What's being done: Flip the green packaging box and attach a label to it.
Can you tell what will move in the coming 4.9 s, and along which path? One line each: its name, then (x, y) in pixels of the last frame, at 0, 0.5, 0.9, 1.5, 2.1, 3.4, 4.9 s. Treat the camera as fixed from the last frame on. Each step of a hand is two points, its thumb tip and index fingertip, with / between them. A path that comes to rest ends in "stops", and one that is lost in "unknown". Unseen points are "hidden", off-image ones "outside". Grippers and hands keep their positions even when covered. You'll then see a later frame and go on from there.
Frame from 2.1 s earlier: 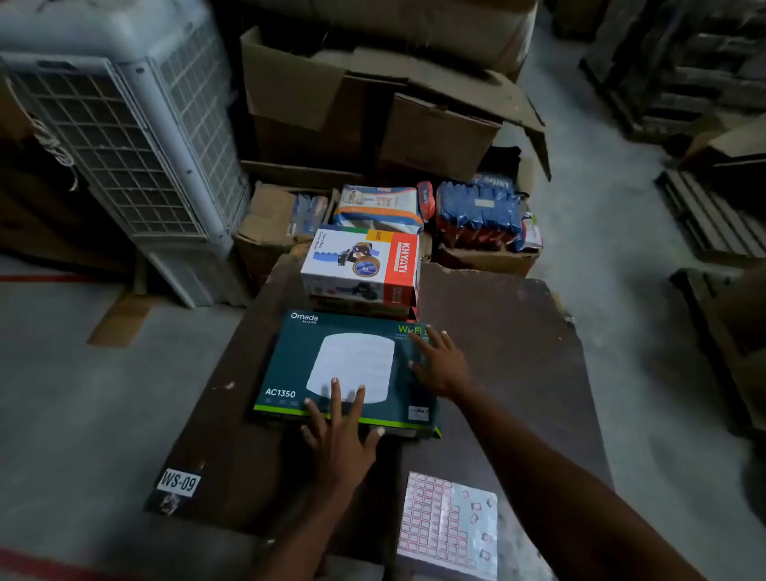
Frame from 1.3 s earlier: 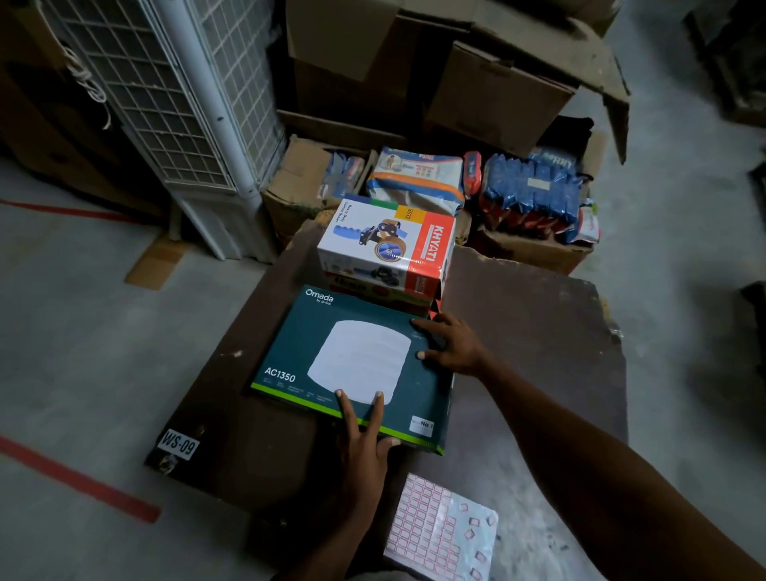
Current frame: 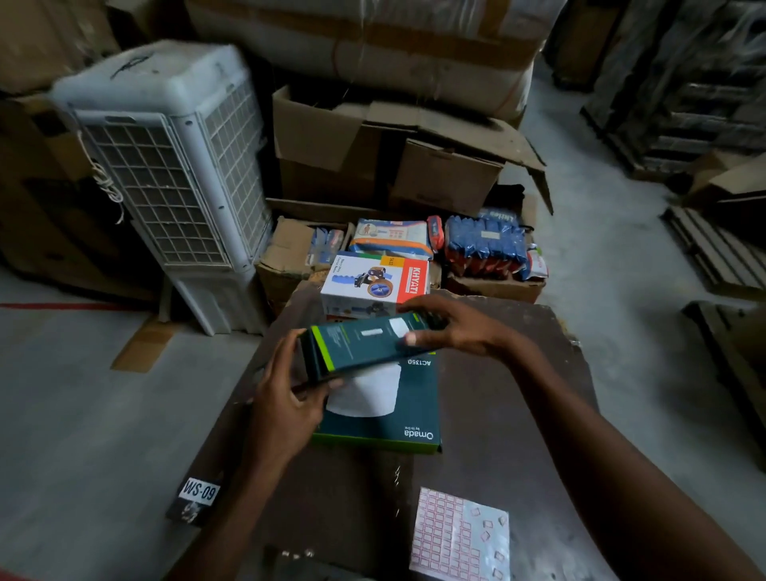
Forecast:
green Omada box: (369, 351) (406, 379) (529, 400) (563, 413) (556, 410) (567, 414) (570, 413)
left hand: (338, 378)/(301, 329) (360, 350)/(352, 305) (479, 366)/(458, 311) (533, 372)/(516, 321) (543, 373)/(552, 351) (561, 383)/(570, 361) (563, 383)/(570, 360)
right hand: (406, 336)/(401, 311) (459, 367)/(455, 300) (584, 390)/(576, 328) (600, 406)/(601, 356) (592, 411)/(598, 360) (503, 580)/(495, 560) (510, 568)/(511, 549)

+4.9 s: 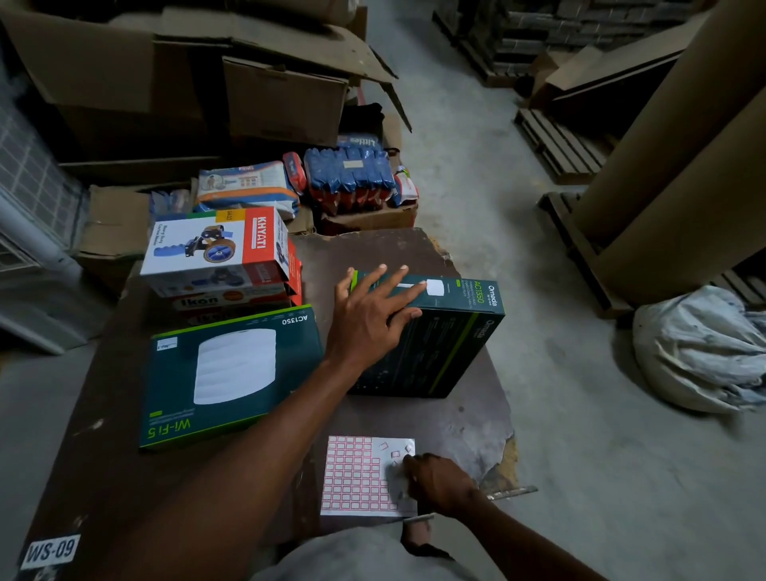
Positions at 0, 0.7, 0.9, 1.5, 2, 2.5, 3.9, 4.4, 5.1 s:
small red-bordered label: hidden (434, 340) (436, 315) (426, 315) (426, 312) hidden hidden hidden hidden
left hand: (415, 307)/(418, 282) (417, 316)/(417, 281) (415, 315)/(417, 280) (411, 318)/(416, 281) (413, 319)/(415, 282) (404, 316)/(416, 280) (411, 321)/(415, 280) (412, 320)/(416, 281) (404, 336)/(360, 279)
right hand: (411, 482)/(412, 464) (435, 340)/(436, 338) (434, 316)/(438, 313) (428, 311)/(431, 310) (428, 311)/(438, 279) (424, 316)/(427, 307) (430, 316)/(428, 302) (432, 324)/(429, 303) (434, 332)/(432, 277)

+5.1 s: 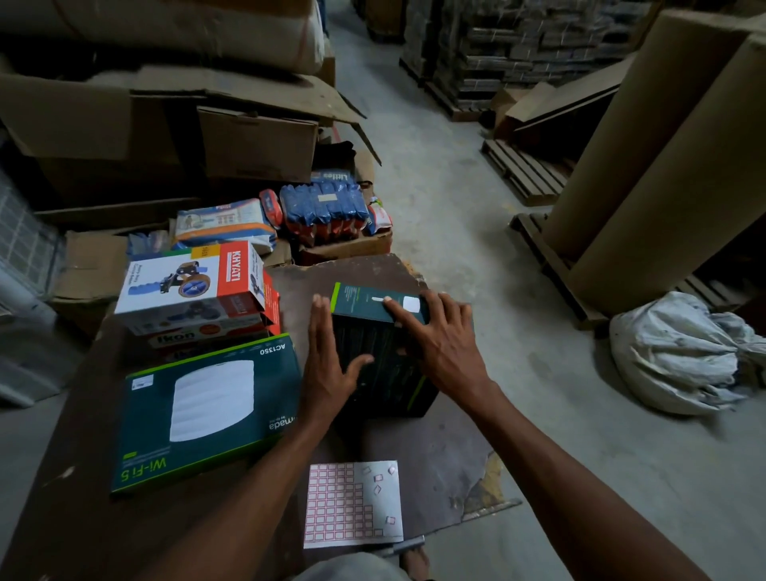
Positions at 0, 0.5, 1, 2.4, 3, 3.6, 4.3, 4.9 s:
green Omada box: (385, 351) (405, 344) (413, 368) (403, 352) (405, 340) (397, 340) (402, 345) (403, 345)
left hand: (373, 354)/(327, 302) (373, 368)/(350, 317) (408, 360)/(418, 322) (350, 350)/(316, 294) (396, 319)/(406, 284) (392, 316)/(399, 294) (394, 329)/(398, 303) (393, 325)/(398, 300)
right hand: (403, 348)/(395, 295) (439, 334)/(431, 287) (478, 401)/(487, 349) (412, 359)/(410, 310) (439, 338)/(470, 297) (415, 384)/(411, 370) (393, 470)/(386, 458) (396, 467)/(389, 457)

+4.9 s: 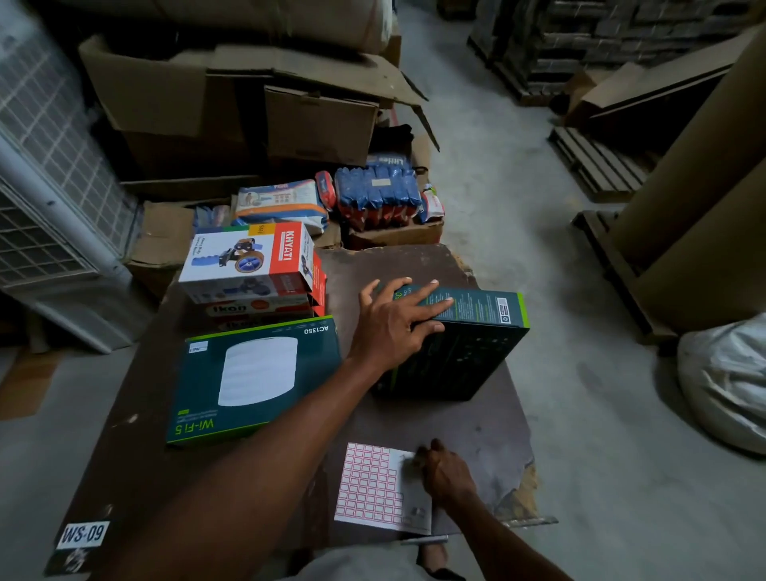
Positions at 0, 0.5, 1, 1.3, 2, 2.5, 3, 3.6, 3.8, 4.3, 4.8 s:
small red-bordered label: hidden hidden (463, 321) (445, 318) (449, 318) (441, 315) (442, 314) hidden hidden hidden hidden
left hand: (440, 321)/(447, 296) (440, 321)/(448, 294) (440, 319)/(447, 292) (437, 319)/(446, 294) (440, 318)/(446, 292) (431, 319)/(447, 289) (431, 317)/(446, 287) (432, 317)/(445, 285) (431, 321)/(440, 285) (423, 317)/(407, 258) (414, 365)/(376, 353)
right hand: (427, 462)/(421, 451) (434, 459)/(428, 424) (467, 329)/(469, 325) (448, 327)/(457, 327) (464, 327)/(469, 313) (452, 324)/(450, 308) (450, 318)/(451, 307) (461, 319)/(457, 303) (451, 321)/(451, 306) (427, 326)/(438, 268) (436, 329)/(429, 273)

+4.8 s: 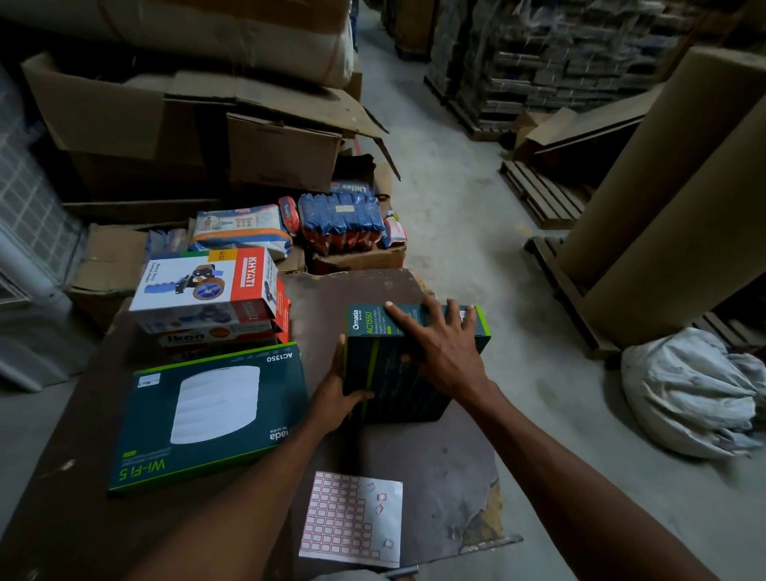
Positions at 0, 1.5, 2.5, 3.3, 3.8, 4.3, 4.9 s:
green Omada box: (407, 362) (424, 383) (418, 434) (413, 393) (409, 378) stops
left hand: (380, 389)/(342, 379) (421, 380)/(426, 338) (370, 414)/(362, 404) (369, 412)/(358, 378) (369, 395)/(360, 364) (370, 399)/(362, 364) (368, 403)/(360, 367)
right hand: (400, 354)/(393, 299) (473, 349)/(485, 354) (468, 420)/(471, 410) (457, 396)/(469, 367) (447, 385)/(458, 356) stops

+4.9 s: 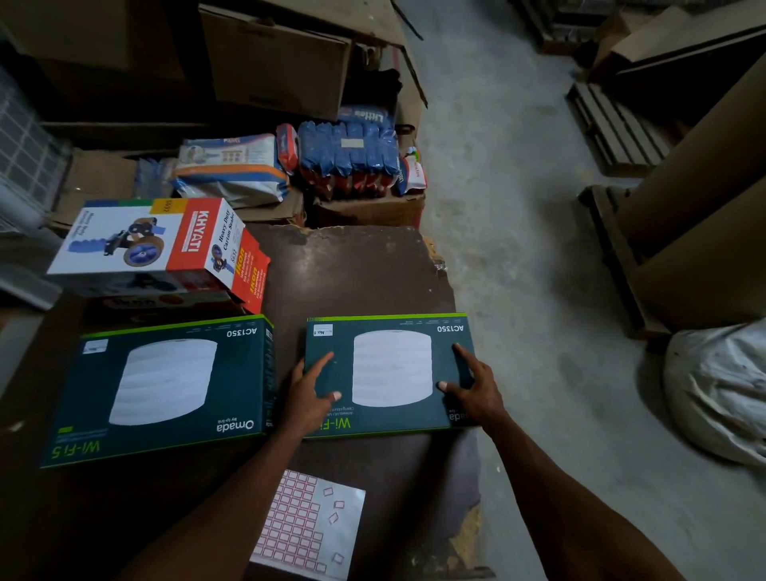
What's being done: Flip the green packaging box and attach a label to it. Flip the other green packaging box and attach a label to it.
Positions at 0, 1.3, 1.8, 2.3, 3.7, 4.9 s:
green Omada box: (163, 386) (163, 386) (163, 386) (165, 385) (135, 418) (61, 382)
left hand: (338, 397)/(334, 354) (218, 453)/(208, 420) (116, 463)/(107, 434) (165, 458)/(148, 425) (209, 525)/(184, 463) outside
right hand: (436, 385)/(454, 347) (277, 426)/(294, 391) (214, 408)/(229, 377) (228, 363)/(245, 324) (226, 377)/(231, 360) (124, 293)/(137, 305)

